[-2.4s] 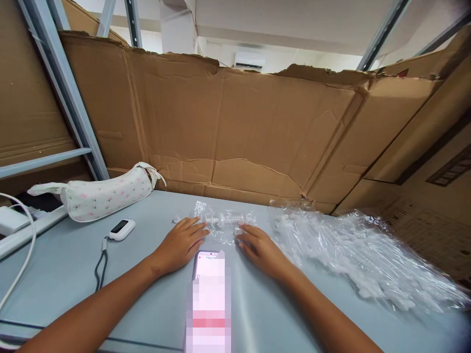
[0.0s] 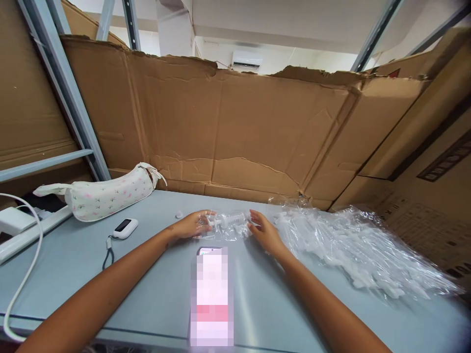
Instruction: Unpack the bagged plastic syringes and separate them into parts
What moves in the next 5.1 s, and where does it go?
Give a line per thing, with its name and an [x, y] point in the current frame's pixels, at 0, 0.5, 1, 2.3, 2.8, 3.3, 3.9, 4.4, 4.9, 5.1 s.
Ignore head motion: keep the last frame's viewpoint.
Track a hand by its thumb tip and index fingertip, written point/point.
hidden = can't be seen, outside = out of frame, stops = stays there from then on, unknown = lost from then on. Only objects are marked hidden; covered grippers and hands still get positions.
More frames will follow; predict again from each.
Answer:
clear plastic bag: [227, 226] [230, 215] [235, 215] [248, 202] [255, 200] [260, 196] [259, 192] stops
clear syringe barrel: [233, 221] [231, 210] [230, 212] [207, 202] stops
white syringe plunger: [213, 220] [208, 211] [206, 217] [188, 219] [191, 220] [190, 225] [196, 217] hidden hidden hidden
left hand: [216, 230]/[217, 216] [209, 208]/[209, 203] [199, 222]/[200, 220] [182, 226]/[190, 219] [191, 227]/[191, 220] [180, 212]/[180, 206] [200, 220]/[201, 218] [205, 230]/[206, 219] [214, 227]/[219, 221] [215, 225]/[219, 216]
right hand: [250, 223]/[249, 211] [256, 213]/[260, 202] [264, 211]/[269, 199] [283, 202]/[276, 194] [297, 199]/[293, 190] [306, 200]/[297, 191] [299, 202]/[291, 189] [278, 205]/[270, 204] [275, 208]/[267, 207] [277, 209]/[267, 207]

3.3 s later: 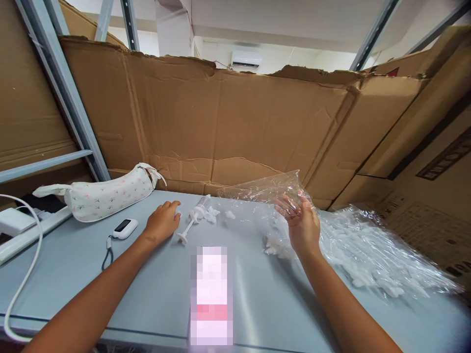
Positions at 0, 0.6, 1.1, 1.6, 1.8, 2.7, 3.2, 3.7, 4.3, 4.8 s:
clear plastic bag: [259, 196] [259, 192] [259, 189] [258, 190] [258, 190] [267, 250] [238, 264] [240, 270] [237, 268] [234, 259]
white syringe plunger: [189, 226] [195, 217] hidden hidden hidden [196, 233] stops
bunch of small white nozzles: [210, 215] [210, 215] [209, 218] [214, 217] [214, 219] [209, 229] stops
left hand: [179, 213]/[180, 206] [200, 220]/[200, 219] [204, 230]/[206, 219] [213, 227]/[219, 221] [215, 225]/[218, 216] [203, 210]/[204, 203] [216, 225]/[218, 206] [209, 221]/[208, 202] [219, 229]/[224, 218] [213, 221]/[212, 205]
right hand: [305, 200]/[297, 191] [298, 202]/[290, 189] [277, 205]/[269, 204] [275, 208]/[266, 207] [276, 209]/[267, 207] [271, 210]/[268, 196] [242, 235]/[237, 211] [242, 233]/[237, 215] [237, 240]/[234, 215] [236, 240]/[230, 219]

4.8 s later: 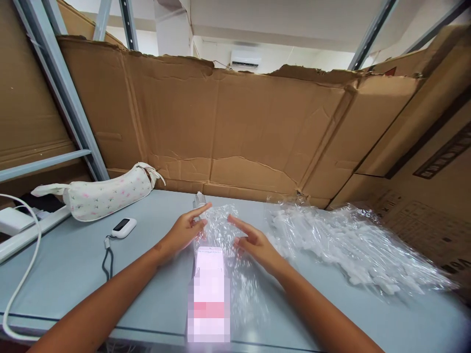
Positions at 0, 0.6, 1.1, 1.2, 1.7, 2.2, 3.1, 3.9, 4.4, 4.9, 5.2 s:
clear plastic bag: [232, 257] [224, 222] [233, 205] [233, 207] [220, 188] [172, 207] [162, 213] stops
clear syringe barrel: [199, 199] [199, 199] [199, 199] [199, 199] [199, 199] [199, 199] [190, 200] [201, 217] [212, 218] [216, 223] [210, 217]
white syringe plunger: [195, 231] [195, 231] [195, 231] [195, 231] [195, 231] [195, 231] [236, 196] [240, 216] [244, 214] [253, 214] [249, 210]
left hand: [211, 220]/[211, 204] [213, 226]/[215, 209] [218, 243]/[224, 224] [217, 241]/[223, 225] [193, 219]/[206, 208] [151, 223]/[163, 200] [195, 223]/[196, 203] [205, 227]/[205, 211] [204, 228]/[207, 217] [204, 226]/[202, 244] [202, 219]/[199, 234]
right hand: [234, 239]/[228, 218] [237, 233]/[226, 228] [246, 224]/[238, 215] [245, 226]/[237, 213] [238, 234]/[240, 204] [219, 210]/[204, 204] [209, 212]/[209, 197] [249, 207]/[234, 209] [249, 209]/[239, 212] [248, 214]/[246, 209] [252, 212]/[241, 207]

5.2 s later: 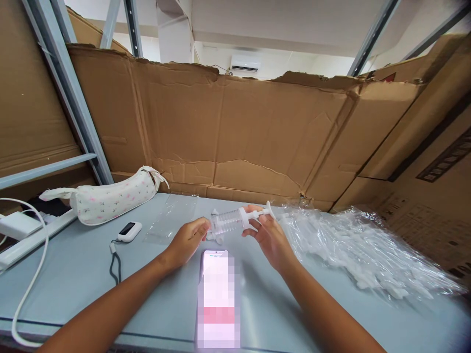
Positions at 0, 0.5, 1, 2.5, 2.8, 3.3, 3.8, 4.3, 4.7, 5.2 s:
clear syringe barrel: [225, 223] [224, 224] [225, 226] [223, 230] [222, 227] [211, 201] [210, 191] [211, 186] [212, 189] [211, 192]
white syringe plunger: [255, 214] [257, 217] [256, 220] [255, 226] [256, 222] [271, 205] [245, 193] [239, 189] stops
left hand: [209, 223]/[206, 238] [205, 218]/[205, 238] [207, 217]/[205, 235] [219, 240]/[220, 218] [219, 232]/[220, 225] [209, 206]/[209, 207] [209, 196]/[207, 186] [213, 190]/[212, 180] [209, 195]/[215, 179] [227, 221]/[230, 221]
right hand: [260, 216]/[248, 210] [261, 213]/[254, 215] [258, 216]/[256, 219] [257, 216]/[249, 222] [258, 216]/[251, 220] [268, 201]/[264, 200] [239, 187]/[238, 186] [235, 188]/[237, 185] [254, 197]/[251, 191] [286, 217]/[288, 219]

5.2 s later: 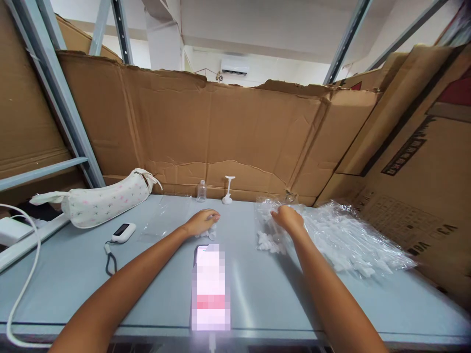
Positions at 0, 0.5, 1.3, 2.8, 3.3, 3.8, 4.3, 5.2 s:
clear plastic bag: [271, 227] [267, 231] [264, 234] [242, 245] [226, 214] [234, 206] [251, 192] [252, 193]
clear syringe with white plunger: [269, 226] [265, 228] [264, 230] [238, 249] [230, 209] [227, 207] [207, 204] [213, 203]
bunch of small white nozzles: [269, 243] [273, 250] [273, 257] [257, 261] [250, 209] [257, 203] [285, 199] [279, 199]
left hand: [219, 218]/[222, 218] [217, 225]/[222, 224] [213, 230]/[219, 231] [217, 222]/[226, 226] [191, 202]/[203, 199] [210, 229]/[205, 200] [189, 211]/[191, 204] [210, 211]/[210, 207]
right hand: [273, 212]/[275, 214] [269, 213]/[269, 218] [264, 216]/[268, 217] [243, 226]/[239, 226] [258, 208]/[248, 203] [264, 205]/[263, 199] [289, 197]/[293, 193] [281, 198]/[284, 193]

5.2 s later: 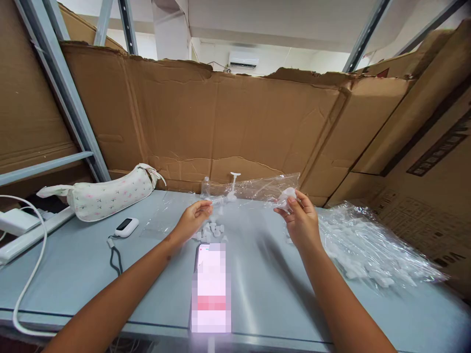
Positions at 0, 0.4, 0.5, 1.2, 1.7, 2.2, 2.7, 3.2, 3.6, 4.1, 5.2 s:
clear plastic bag: [258, 191] [249, 191] [249, 187] [251, 183] [258, 185] [246, 208] [214, 261] [205, 266] [215, 236] [250, 192] [218, 205]
bunch of small white nozzles: [287, 198] [275, 198] [275, 194] hidden hidden hidden hidden hidden hidden hidden hidden
left hand: [213, 209]/[213, 205] [217, 214]/[212, 216] [215, 213]/[210, 215] [213, 217]/[210, 215] [214, 215]/[211, 212] [191, 194]/[200, 193] [214, 224]/[218, 206] [209, 218]/[210, 197] [203, 207]/[204, 191] [206, 282]/[232, 237] [215, 224]/[221, 216]
right hand: [290, 198]/[293, 192] [278, 202]/[280, 187] [278, 203]/[285, 184] [279, 200]/[278, 193] [289, 198]/[291, 194] [282, 200]/[287, 197] [238, 224]/[241, 217] [234, 231]/[227, 218] [233, 238]/[222, 225] [261, 210]/[257, 200] [235, 247]/[227, 221]

